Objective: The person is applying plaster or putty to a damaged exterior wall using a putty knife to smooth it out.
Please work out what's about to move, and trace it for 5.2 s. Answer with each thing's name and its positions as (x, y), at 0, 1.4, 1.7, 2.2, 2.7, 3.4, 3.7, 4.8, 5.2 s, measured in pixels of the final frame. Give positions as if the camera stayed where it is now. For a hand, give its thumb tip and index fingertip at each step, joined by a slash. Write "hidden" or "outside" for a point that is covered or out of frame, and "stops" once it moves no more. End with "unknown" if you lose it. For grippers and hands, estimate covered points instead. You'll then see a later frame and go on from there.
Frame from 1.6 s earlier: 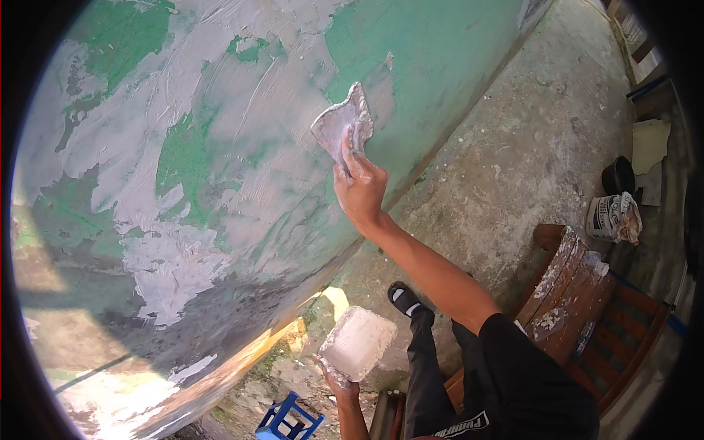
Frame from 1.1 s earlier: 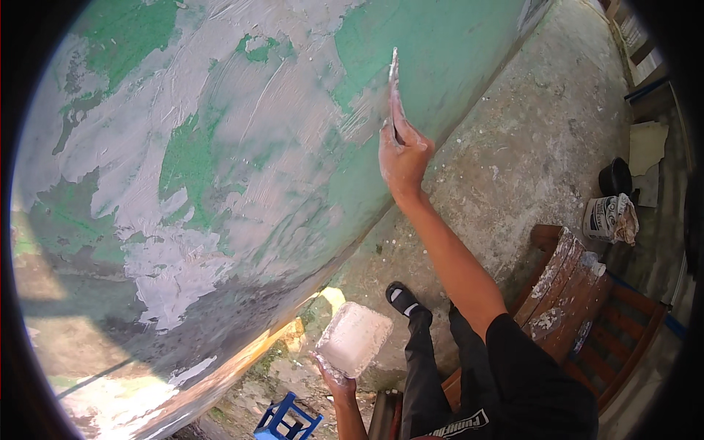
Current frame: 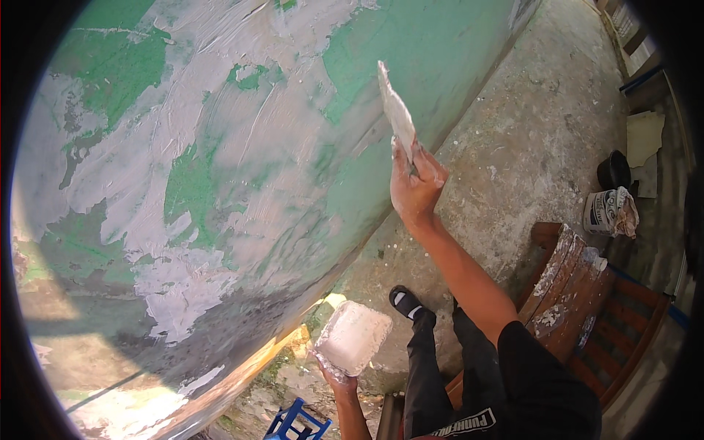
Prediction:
plaster-covered putty scraper: (398, 112) (319, 106) (396, 106) (336, 180) (323, 201) (341, 242) (375, 300) (408, 320) (408, 279)
rectangular plastic plaster tray: hidden (364, 332) (364, 333) (367, 347) (376, 361) (380, 358) (388, 324) (411, 311) (409, 316)
right hand: (398, 147)/(402, 122) (337, 156)/(332, 111) (396, 141)/(401, 105) (355, 203)/(347, 181) (343, 226)/(335, 199) (358, 260)/(354, 240) (409, 299)/(393, 286) (434, 305)/(417, 299) (432, 285)/(417, 270)

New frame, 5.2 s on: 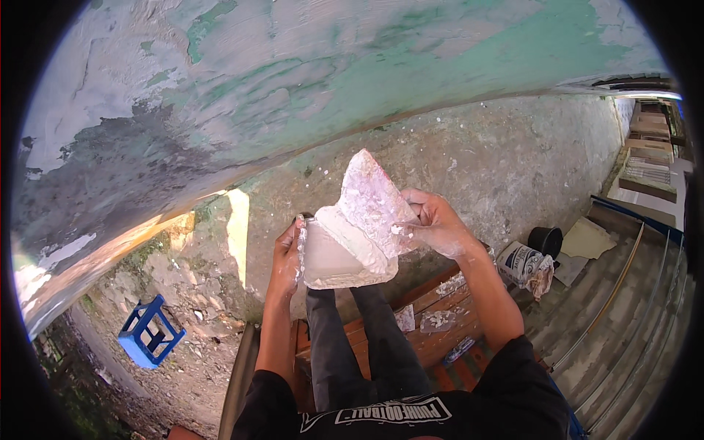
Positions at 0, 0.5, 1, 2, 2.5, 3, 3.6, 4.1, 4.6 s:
plaster-covered putty scraper: (372, 209) (436, 99) (386, 98) (349, 84) (400, 53) (432, 64) (416, 37) (386, 58) (437, 101)
rectangular plastic plaster tray: (343, 253) (315, 242) (296, 253) (295, 249) (302, 247) (304, 243) (307, 243) (305, 249) (300, 252)
left hand: (300, 221)/(319, 226) (261, 224)/(276, 222) (245, 243)/(260, 238) (247, 234)/(260, 230) (253, 228)/(265, 226) (255, 224)/(267, 222) (258, 223)/(271, 222) (258, 231)/(270, 230) (249, 237)/(262, 236)
right hand: (398, 230)/(386, 205) (410, 122)/(427, 112) (369, 119)/(387, 101) (341, 114)/(365, 88) (377, 86)/(414, 59) (405, 84)/(434, 68) (390, 77)/(421, 49) (368, 101)/(396, 67) (396, 125)/(415, 108)

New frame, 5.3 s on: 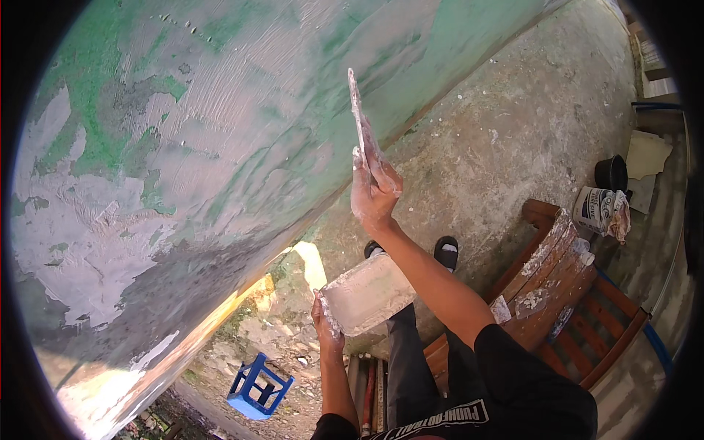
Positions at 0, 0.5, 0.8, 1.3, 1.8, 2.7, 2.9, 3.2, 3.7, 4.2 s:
plaster-covered putty scraper: (363, 126) (325, 191) (313, 120) (324, 127) (364, 128) (308, 159) (301, 200) (315, 144) (357, 197) (436, 245)
rectangular plastic plaster tray: (368, 295) (349, 304) (346, 297) (338, 283) (339, 280) (371, 285) (376, 288) (374, 289) (365, 274) (430, 243)
left hand: (316, 296)/(329, 292) (302, 305)/(312, 297) (298, 296)/(308, 289) (295, 274)/(305, 270) (299, 271)/(310, 268) (327, 276)/(339, 271) (327, 278)/(339, 273) (326, 279)/(337, 274) (325, 267)/(333, 259) (381, 223)/(396, 222)
right hand: (356, 171)/(359, 135) (328, 204)/(325, 179) (319, 169)/(319, 125) (334, 165)/(333, 128) (353, 161)/(364, 129) (330, 191)/(323, 158) (332, 220)/(318, 194) (323, 180)/(328, 146) (373, 235)/(370, 217) (477, 248)/(460, 241)

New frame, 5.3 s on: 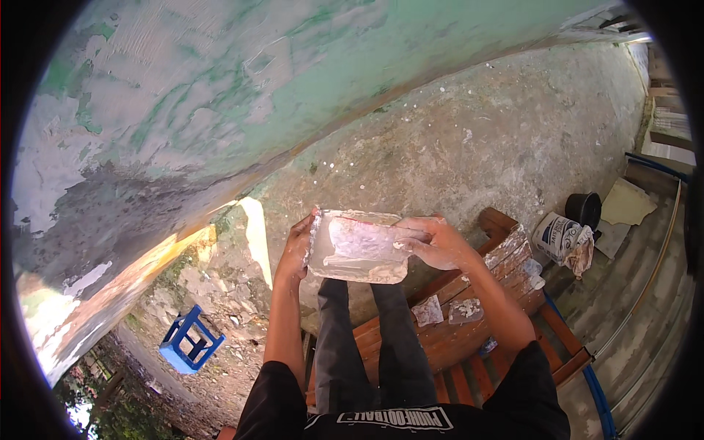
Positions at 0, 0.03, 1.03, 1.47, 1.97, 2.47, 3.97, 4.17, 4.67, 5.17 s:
plaster-covered putty scraper: (365, 239) (367, 235) (417, 56) (305, 73) (295, 65) (302, 57) (282, 62) (261, 106) (262, 105) (261, 87)
rectangular plastic plaster tray: (359, 246) (357, 246) (319, 218) (302, 232) (302, 236) (302, 251) (291, 255) stops
left hand: (315, 210)/(329, 216) (313, 209)/(327, 216) (267, 210)/(282, 207) (255, 228)/(268, 224) (258, 226)/(270, 222) (290, 275)/(270, 259) (254, 259)/(261, 253) (251, 255)/(256, 248) (252, 255)/(257, 244) (257, 262)/(253, 244)
right hand: (403, 243)/(393, 231) (403, 239)/(393, 226) (402, 86)/(411, 69) (314, 101)/(319, 73) (293, 100)/(309, 66) (310, 94)/(322, 65) (309, 100)/(307, 62) (300, 125)/(295, 96) (273, 135)/(277, 106) (267, 120)/(273, 93)

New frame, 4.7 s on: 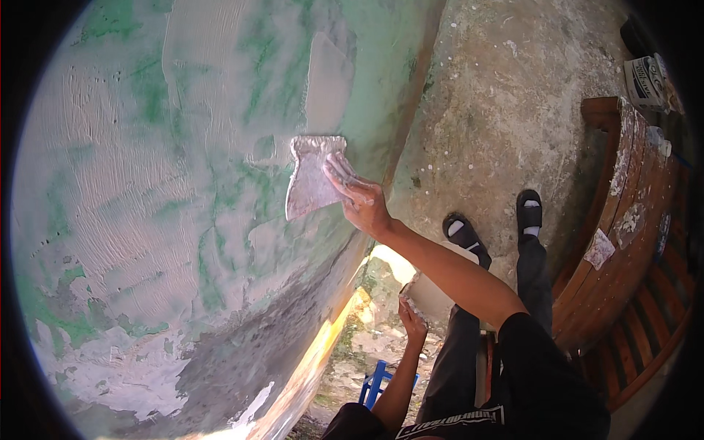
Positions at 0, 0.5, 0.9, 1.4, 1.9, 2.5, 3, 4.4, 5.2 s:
plaster-covered putty scraper: (315, 175) (297, 161) (326, 188) (329, 225) (323, 143) (346, 121) (330, 283) (319, 205) (316, 126)
rectangular plastic plaster tray: (440, 286) (441, 285) (441, 280) (436, 283) (431, 282) (444, 285) (453, 275) (451, 272) (458, 236)
left hand: (408, 304)/(407, 290) (416, 309)/(404, 294) (413, 306)/(408, 292) (406, 303)/(407, 291) (396, 296)/(404, 285) (413, 299)/(418, 287) (430, 301)/(427, 291) (423, 292)/(428, 284) (427, 259)/(434, 251)
right hand: (350, 192)/(328, 165) (333, 183)/(313, 157) (356, 210)/(337, 187) (367, 222)/(348, 207) (367, 158)/(341, 136) (370, 168)/(355, 138) (365, 272)/(342, 264) (342, 218)/(324, 202) (354, 159)/(334, 132)

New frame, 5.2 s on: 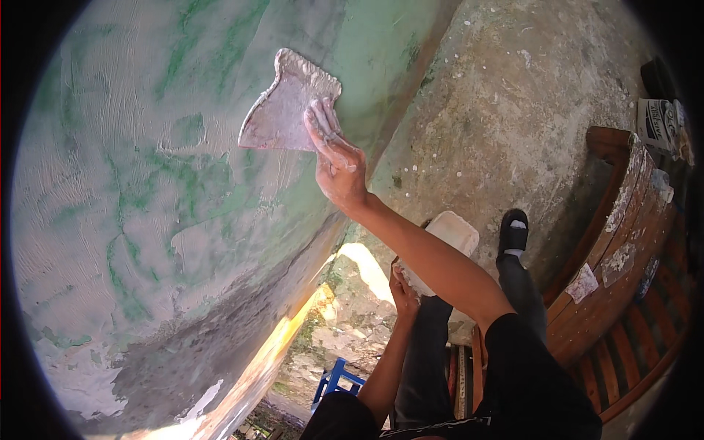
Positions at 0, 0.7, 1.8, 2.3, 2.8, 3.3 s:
plaster-covered putty scraper: (289, 106) (352, 186) (299, 147) (363, 212) (586, 161) hidden
rectangular plastic plaster tray: (438, 251) (470, 218) (457, 237) (465, 259) (411, 277) (645, 256)
left hand: (400, 270)/(409, 262) (442, 233)/(442, 226) (437, 259)/(433, 249) (432, 278)/(438, 271) (345, 293)/(364, 275) (439, 342)/(487, 228)
right hand: (329, 150)/(308, 115) (366, 206)/(351, 184) (330, 178)/(306, 154) (385, 243)/(374, 226) (565, 286)/(582, 165) unknown

